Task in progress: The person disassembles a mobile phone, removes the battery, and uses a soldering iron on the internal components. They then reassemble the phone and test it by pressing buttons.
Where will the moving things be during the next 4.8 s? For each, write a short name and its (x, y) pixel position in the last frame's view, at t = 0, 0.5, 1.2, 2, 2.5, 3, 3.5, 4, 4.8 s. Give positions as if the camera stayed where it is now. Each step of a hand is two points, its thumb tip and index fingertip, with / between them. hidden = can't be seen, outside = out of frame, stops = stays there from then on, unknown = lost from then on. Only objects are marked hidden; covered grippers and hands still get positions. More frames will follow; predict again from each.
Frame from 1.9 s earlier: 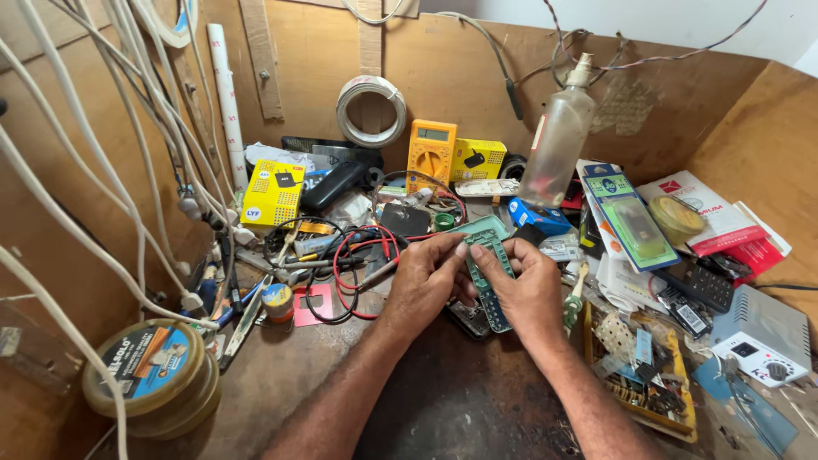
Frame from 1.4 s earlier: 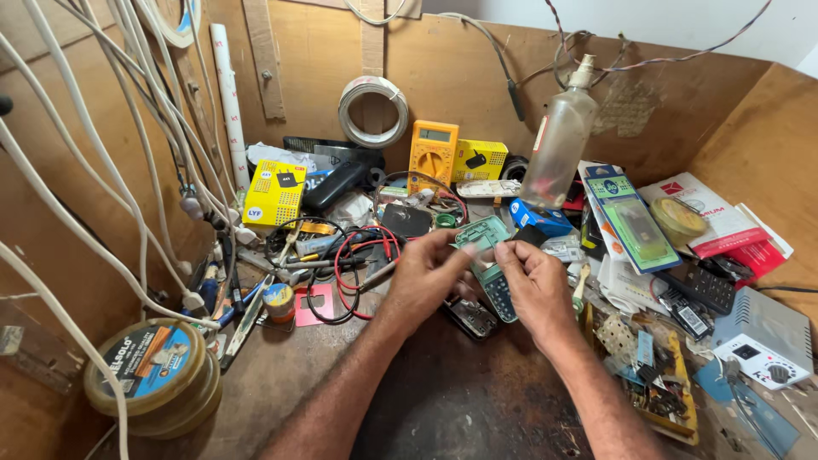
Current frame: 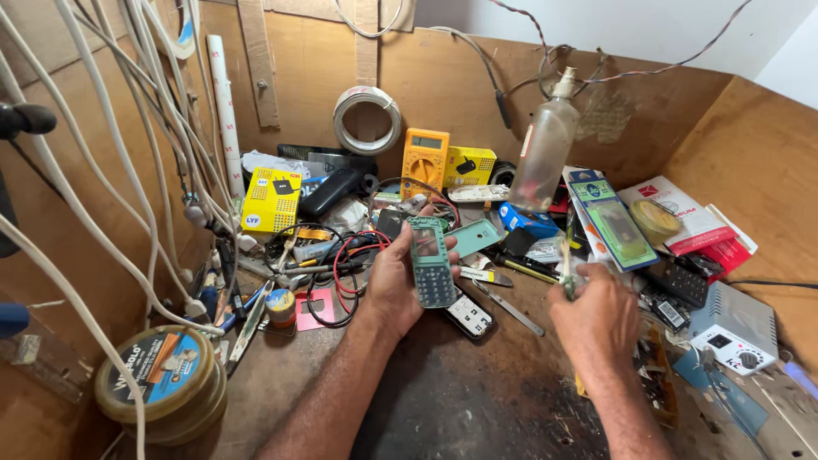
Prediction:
green phone front casing with keypad: (431, 263) (434, 252) (430, 251) (441, 264) (404, 234) (383, 226) (396, 229) (389, 233) (446, 245)
green and white toothbrush: (567, 275) (461, 250) (447, 247) (450, 242) (437, 270) (435, 266) (430, 247) (462, 250) (476, 256)
left hand: (403, 223)/(430, 207) (408, 219)/(427, 203) (402, 217)/(432, 216) (424, 228)/(451, 228) (369, 205)/(407, 199) (345, 202)/(363, 180) (359, 202)/(396, 193) (361, 197)/(387, 190) (445, 250)/(446, 218)
right hand: (559, 290)/(579, 276) (464, 258)/(465, 231) (448, 256)/(438, 222) (456, 245)/(447, 215) (441, 280)/(430, 245) (433, 291)/(416, 254) (431, 257)/(423, 229) (463, 256)/(463, 232) (474, 240)/(474, 227)

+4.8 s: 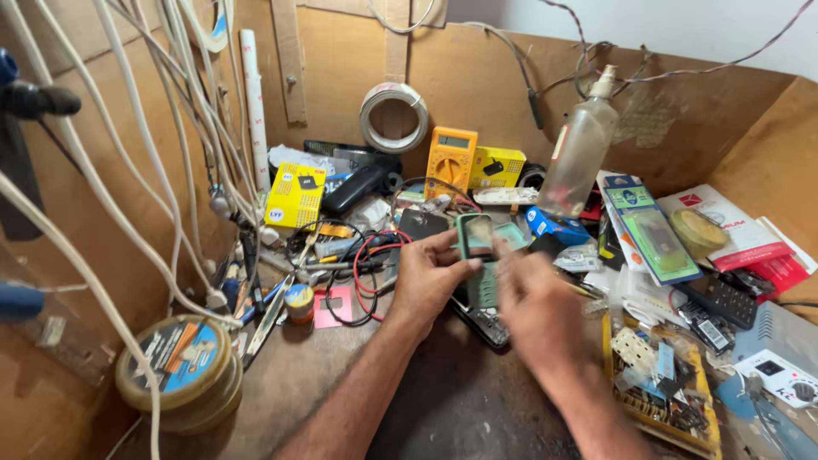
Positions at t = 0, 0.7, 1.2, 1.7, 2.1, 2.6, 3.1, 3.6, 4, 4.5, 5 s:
green phone front casing with keypad: (479, 261) (479, 247) (464, 235) (511, 254) (532, 257) (538, 279) (527, 280) stops
green and white toothbrush: (514, 275) (561, 268) (570, 313) stops
black phone body with exposed board: (483, 319) (483, 319) (483, 319) (483, 319) (483, 319) (483, 319) (483, 314) (503, 278) (490, 282) (499, 293) (505, 308)
left hand: (478, 266)/(480, 230) (464, 250)/(469, 230) (447, 230)/(446, 230) (443, 217)/(450, 231) (439, 232)/(431, 234) (427, 223)/(420, 246) (425, 227)/(423, 236) (481, 266)/(466, 244) (484, 283)/(474, 254) (496, 299)/(487, 256) (503, 310)/(498, 268)
right hand: (511, 256)/(512, 242) (556, 273)/(565, 264) (499, 274)/(525, 243) (501, 281)/(529, 248) (519, 278)/(549, 254) (521, 295)/(565, 269) (474, 327)/(506, 285) (492, 299)/(539, 258) (486, 302)/(519, 258) (510, 232)/(513, 225) (506, 223)/(529, 202)

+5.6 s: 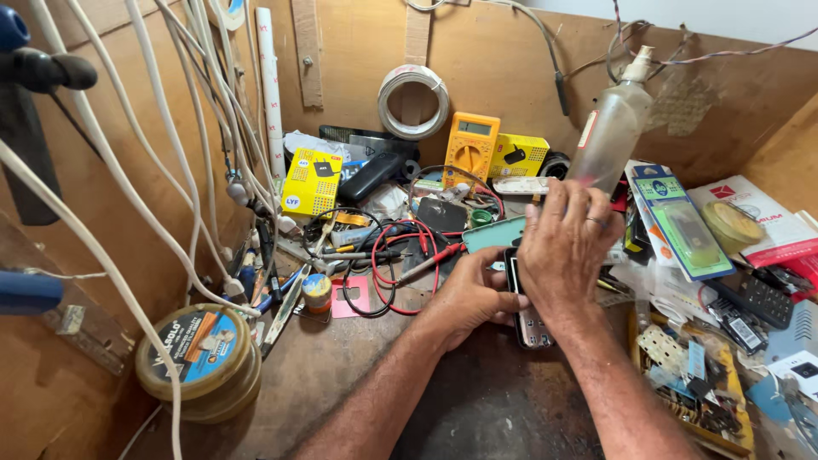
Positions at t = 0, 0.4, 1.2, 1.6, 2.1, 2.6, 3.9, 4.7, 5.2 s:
green phone front casing with keypad: (552, 271) (552, 271) (543, 277) (541, 281) (542, 284) (544, 248) (599, 283) stops
black phone body with exposed board: (528, 300) (499, 263) (487, 254) (487, 255) (487, 256) (490, 258) (483, 308) (473, 302) (471, 299)
left hand: (524, 303)/(522, 256) (498, 262)/(488, 230) (444, 210)/(474, 221) (445, 211)/(474, 223) (444, 211)/(474, 224) (448, 213)/(477, 226) (493, 337)/(463, 281) (502, 325)/(484, 277) (497, 319)/(484, 271)
right hand: (526, 211)/(549, 183) (587, 226)/(601, 228) (532, 297)/(561, 271) (533, 294)/(559, 274) (534, 301)/(557, 271) (527, 265)/(557, 239) (631, 314)/(642, 301) outside outside

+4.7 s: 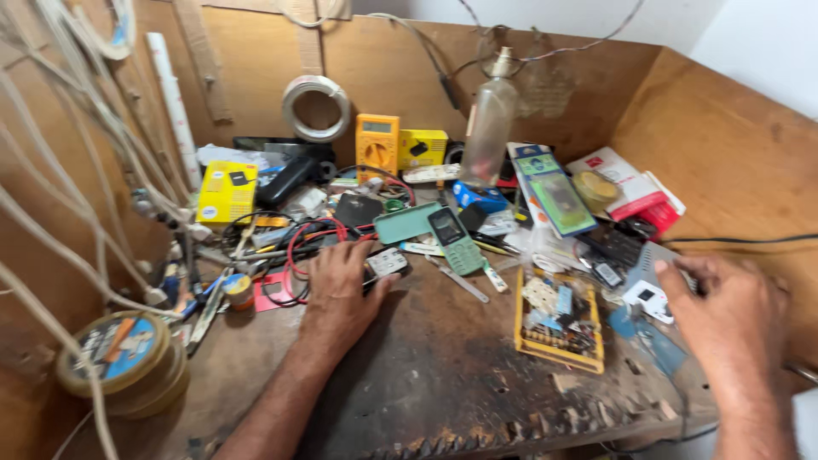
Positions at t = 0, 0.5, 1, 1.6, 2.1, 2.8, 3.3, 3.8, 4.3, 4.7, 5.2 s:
black phone body with exposed board: (376, 268) (376, 263) (374, 259) (369, 263) (371, 264) (367, 264) (366, 265) (366, 264) (363, 261) (354, 250) (344, 238)
purple-handled soldering iron: (711, 319) (709, 317) (706, 317) (730, 356) (730, 356) (730, 356) (730, 356) (709, 327) (725, 333) (679, 288) (432, 228)
left hand: (392, 280)/(373, 244) (388, 277)/(373, 239) (385, 275)/(371, 239) (380, 279)/(370, 240) (382, 280)/(369, 243) (380, 281)/(368, 244) (378, 281)/(364, 247) (377, 281)/(364, 243) (372, 274)/(362, 236) (365, 266)/(350, 222) (355, 254)/(337, 211)
right hand: (661, 270)/(684, 273) (712, 331)/(727, 331) (722, 328)/(740, 330) (644, 308)/(669, 318) (643, 305)/(661, 320) (646, 303)/(659, 322) (636, 312)/(661, 324) (653, 324)/(658, 331) (734, 333)/(728, 331) (673, 271)/(670, 255) (407, 218)/(411, 222)

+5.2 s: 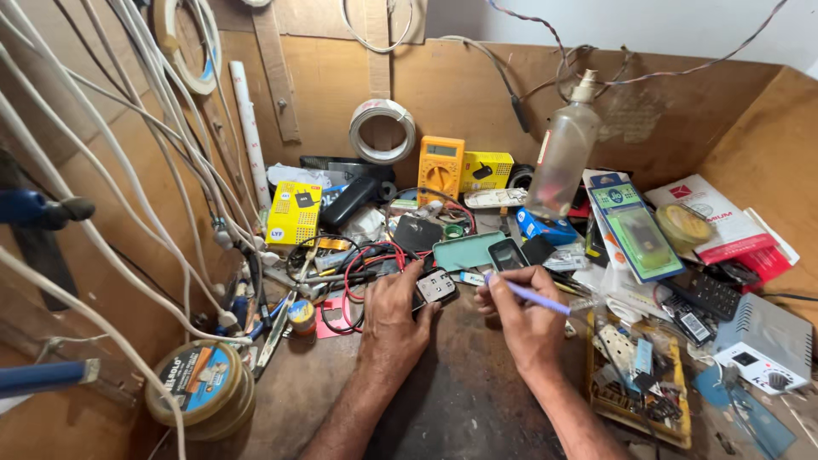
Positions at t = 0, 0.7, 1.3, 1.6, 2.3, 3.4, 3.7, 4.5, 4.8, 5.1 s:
purple-handled soldering iron: (525, 294) (510, 312) (507, 312) (506, 315) (506, 316) (508, 318) stops
right hand: (494, 275)/(496, 277) (477, 298)/(480, 288) (474, 297)/(476, 286) (474, 300)/(475, 288) stops

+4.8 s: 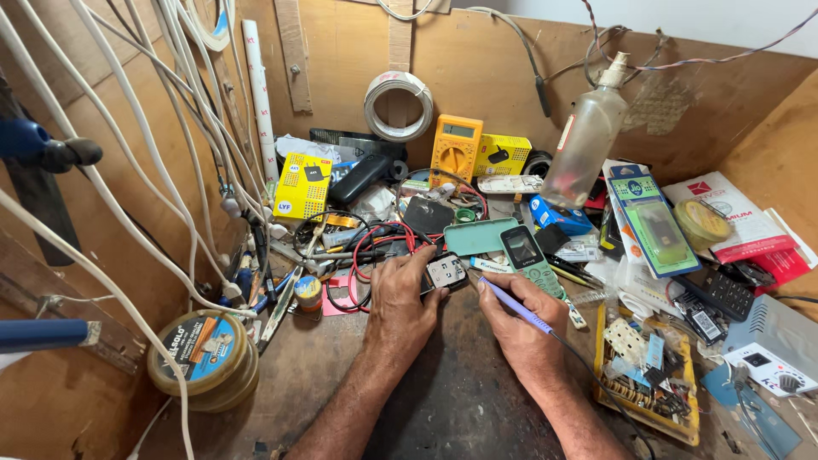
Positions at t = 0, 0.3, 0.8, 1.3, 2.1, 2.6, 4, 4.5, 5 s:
black phone body with exposed board: (433, 275) (433, 275) (434, 277) (436, 277) (437, 279) (439, 281) (463, 294) (453, 305) (453, 305)
purple-handled soldering iron: (515, 305) (515, 305) (514, 306) (518, 308) (518, 311) (522, 312) (662, 322) outside outside
left hand: (442, 292)/(431, 248) (443, 292)/(431, 248) (442, 293)/(431, 249) (444, 294)/(433, 250) (446, 296)/(434, 252) (447, 297)/(435, 253) (481, 306)/(467, 259) (755, 411)/(754, 321) (743, 407)/(743, 327)
right hand: (484, 287)/(487, 275) (484, 286)/(486, 274) (484, 288)/(487, 275) (487, 289)/(490, 276) (486, 292)/(489, 279) (490, 291)/(493, 280) (618, 290)/(629, 285) outside outside

